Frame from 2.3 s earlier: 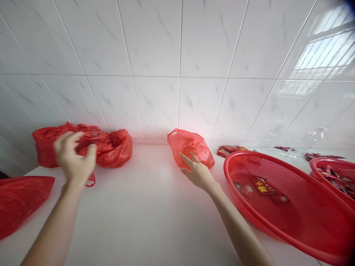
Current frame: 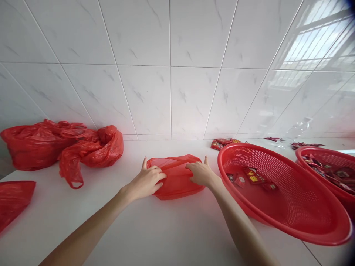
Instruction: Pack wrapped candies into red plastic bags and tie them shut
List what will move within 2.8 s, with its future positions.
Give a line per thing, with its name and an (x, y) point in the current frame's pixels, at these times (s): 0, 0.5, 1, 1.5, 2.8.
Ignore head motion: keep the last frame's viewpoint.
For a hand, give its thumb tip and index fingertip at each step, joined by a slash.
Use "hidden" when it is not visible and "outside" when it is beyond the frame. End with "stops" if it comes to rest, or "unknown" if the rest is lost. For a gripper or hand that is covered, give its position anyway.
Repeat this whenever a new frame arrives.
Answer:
empty red plastic bag: (176, 177) (176, 178) (177, 181) (183, 181) (184, 182)
left hand: (161, 181)/(165, 184) (159, 188)/(167, 167) (167, 185)/(170, 174) (175, 188)/(176, 178) (173, 179)/(176, 173)
right hand: (197, 176)/(189, 173) (195, 184)/(188, 167) (193, 190)/(192, 180) (196, 170)/(194, 151) (228, 180)/(231, 166)

